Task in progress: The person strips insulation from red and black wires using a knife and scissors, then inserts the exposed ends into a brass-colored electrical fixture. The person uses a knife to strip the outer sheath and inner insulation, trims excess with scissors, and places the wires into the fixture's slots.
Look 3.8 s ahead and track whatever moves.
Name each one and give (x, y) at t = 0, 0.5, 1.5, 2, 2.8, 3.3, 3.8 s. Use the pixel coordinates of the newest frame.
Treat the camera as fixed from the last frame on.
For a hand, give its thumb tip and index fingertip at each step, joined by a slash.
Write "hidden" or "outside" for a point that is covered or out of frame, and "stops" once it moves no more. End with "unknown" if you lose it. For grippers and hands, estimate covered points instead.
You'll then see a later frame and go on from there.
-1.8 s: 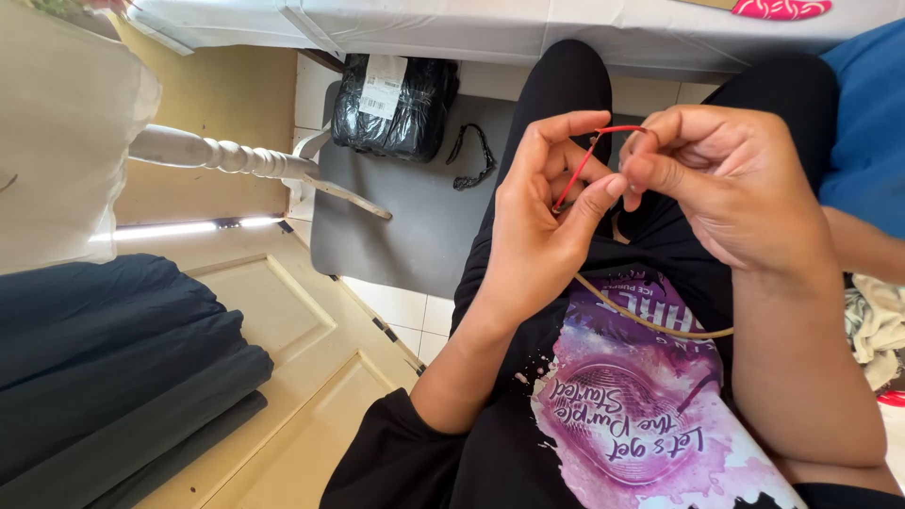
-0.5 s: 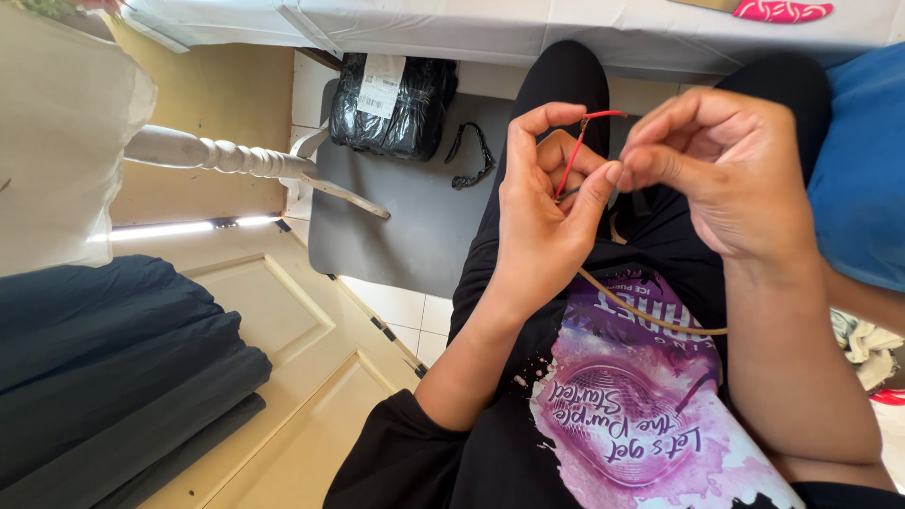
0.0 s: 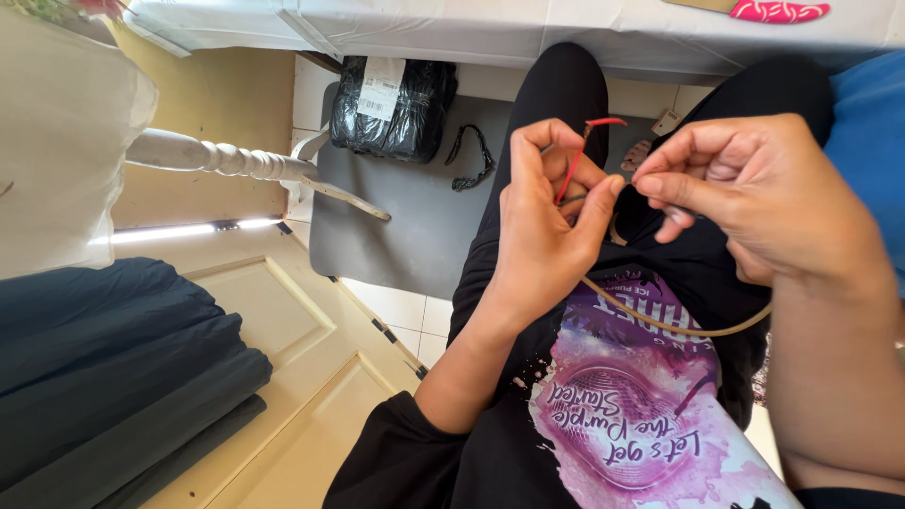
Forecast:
tan cable with red and black wires: (605, 297) (610, 295) (633, 121) (653, 71) (657, 37) (658, 47) (653, 49)
short piece of red wire insulation: (607, 122) (625, 124) outside outside outside stops
left hand: (618, 181)/(578, 152) (635, 183)/(595, 143) outside outside outside outside outside
right hand: (640, 181)/(642, 178) (652, 170)/(658, 167) outside outside outside outside outside

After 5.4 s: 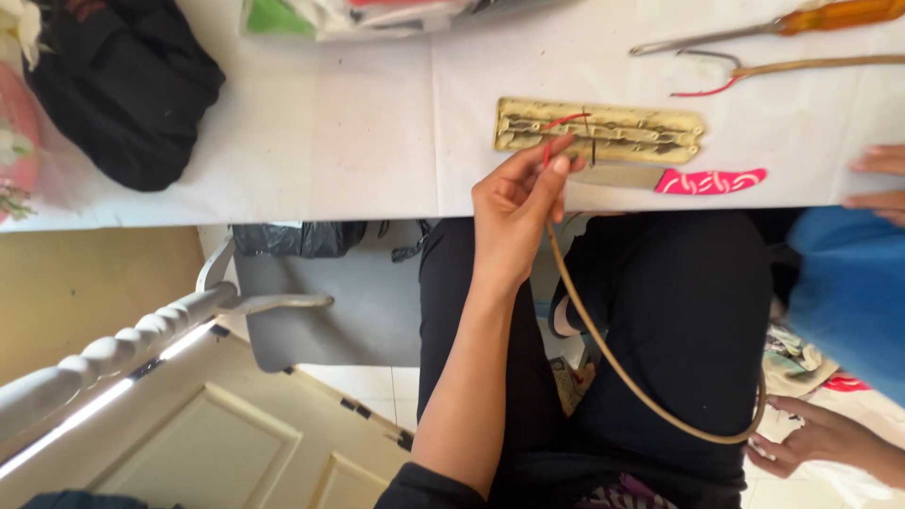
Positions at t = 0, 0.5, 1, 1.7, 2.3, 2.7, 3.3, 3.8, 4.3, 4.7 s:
tan cable with red and black wires: (583, 314) (585, 318) (596, 328) (591, 326) (596, 328) (601, 338) (609, 320) (622, 325) (613, 319) (614, 319)
short piece of red wire insulation: (566, 120) (589, 126) (636, 152) (619, 163) (605, 172) (627, 173) (647, 193) (662, 193) (636, 179) (642, 191)
left hand: (563, 162)/(572, 140) (561, 160)/(567, 138) (599, 182)/(600, 163) (605, 183)/(601, 163) (607, 186)/(610, 180) (619, 193)/(615, 187) (608, 193)/(606, 187) (627, 213)/(626, 207) (614, 207)/(613, 204) (624, 212)/(621, 207)

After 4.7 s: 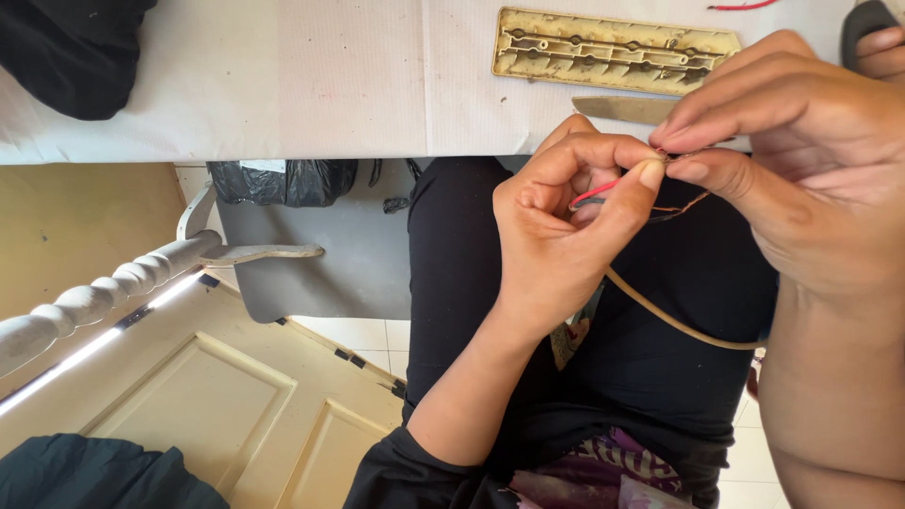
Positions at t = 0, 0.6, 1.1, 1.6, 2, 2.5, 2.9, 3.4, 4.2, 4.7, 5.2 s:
tan cable with red and black wires: (632, 294) (638, 305) (629, 309) (624, 308) (631, 309) (634, 312) (635, 311) (626, 309) (622, 310) (621, 311) (615, 306)
short piece of red wire insulation: (682, 140) (691, 162) (698, 181) (666, 197) (670, 193) (732, 152) hidden hidden (686, 177) (736, 135) (663, 145)
left hand: (656, 166)/(653, 160) (672, 173)/(670, 168) (658, 178)/(657, 166) (646, 178)/(640, 181) (649, 179)/(643, 187) (667, 189)/(668, 189) (657, 182)/(657, 176) (647, 180)/(644, 174) (635, 168)/(625, 181) (652, 165)/(659, 173) (642, 168)/(640, 165)
right hand: (668, 157)/(680, 139) (698, 150)/(729, 138) (696, 162)/(712, 127) (666, 168)/(669, 151) (675, 149)/(673, 161) (688, 158)/(697, 157) (681, 150)/(713, 105) (661, 168)/(672, 151) (678, 175)/(697, 150) (688, 126)/(693, 136) (681, 147)/(685, 128)

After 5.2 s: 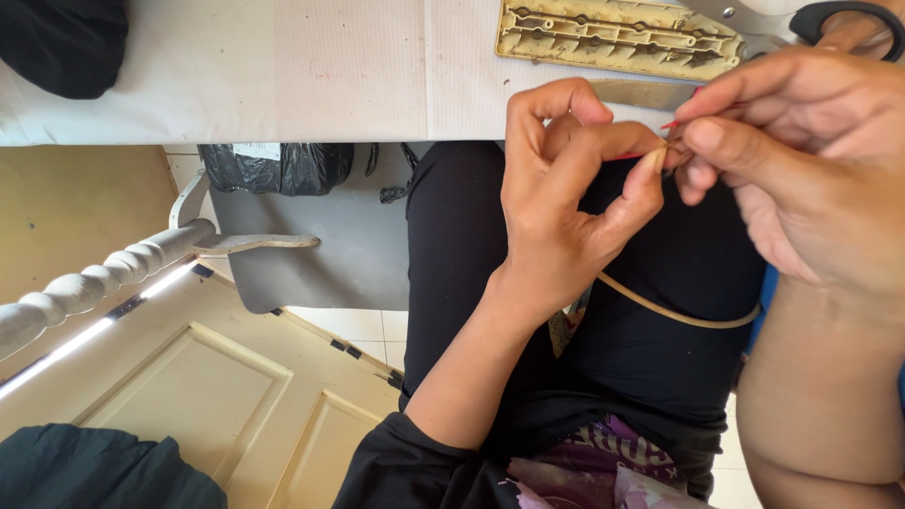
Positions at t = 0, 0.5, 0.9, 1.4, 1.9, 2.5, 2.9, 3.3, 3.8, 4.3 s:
tan cable with red and black wires: (621, 290) (617, 293) (623, 292) (613, 284) (581, 289) stops
short piece of red wire insulation: (673, 124) (686, 136) (689, 135) (703, 136) (638, 128) (778, 93) (775, 75) (789, 46) (758, 54) (744, 70)
left hand: (652, 147)/(650, 144) (662, 148)/(664, 133) (660, 151)/(663, 137) (636, 140)/(642, 126) (605, 135)/(610, 127) (630, 128)/(655, 103) (611, 122)/(609, 84) (597, 119)/(632, 84) (627, 106)/(633, 88) (617, 116)/(626, 101)
right hand: (690, 127)/(695, 107) (685, 123)/(698, 121) (704, 127)/(735, 113) (691, 160)/(680, 116) (633, 116)/(645, 120) (738, 81)/(751, 97) (726, 58)/(766, 65) (743, 36)/(768, 36) (706, 50)/(732, 47) (695, 68)/(740, 53)

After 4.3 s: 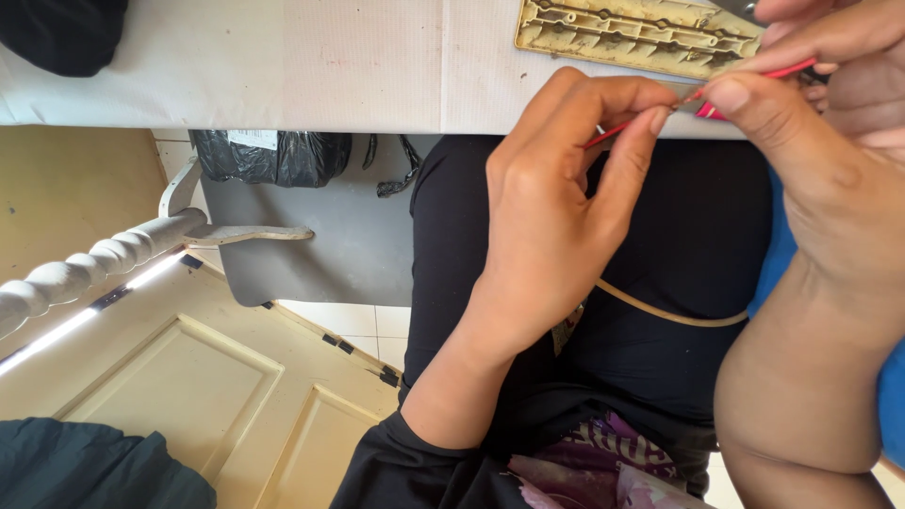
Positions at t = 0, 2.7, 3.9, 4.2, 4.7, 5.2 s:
tan cable with red and black wires: (614, 291) (621, 271) (608, 235) (612, 224) (620, 226) (623, 226)
black-handled scissors: (749, 11) (749, 11) outside outside outside outside
left hand: (655, 114)/(665, 99) (620, 73)/(641, 61) (599, 65)/(600, 42) (614, 60)/(603, 48) (608, 60)/(612, 37) (594, 58)/(598, 38)
right hand: (724, 69)/(771, 55) (795, 61)/(809, 88) (850, 23)/outside (896, 6)/outside outside outside

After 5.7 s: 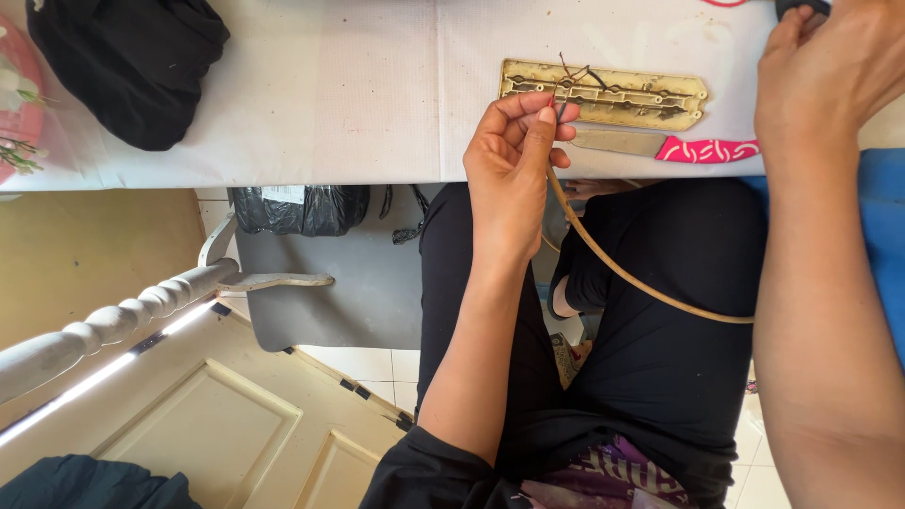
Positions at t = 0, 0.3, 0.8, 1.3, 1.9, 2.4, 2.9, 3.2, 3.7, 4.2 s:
tan cable with red and black wires: (594, 247) (588, 246) (589, 240) (603, 246) (598, 255) (599, 257) (600, 259) (653, 248) (683, 216) (681, 218)
black-handled scissors: (800, 7) (774, 39) (717, 109) (675, 237) (681, 209) (682, 205) (685, 199) (767, 128) (814, 61) (777, 142)
left hand: (549, 112)/(551, 103) (547, 114)/(548, 106) (540, 107)/(541, 96) (553, 103)/(556, 93) (561, 114)/(568, 102) (570, 116)/(577, 104) (581, 116)/(587, 101) (684, 19)/outside outside/(743, 3) outside/(673, 6)
right hand: (813, 18)/(817, 32) (780, 8)/(810, 17) (698, 169)/(711, 134) (660, 285)/(687, 298) (665, 260)/(694, 280) (667, 261)/(689, 276) (667, 249)/(688, 265) (734, 153)/(730, 175) (781, 43)/(779, 97) (760, 167)/(737, 204)

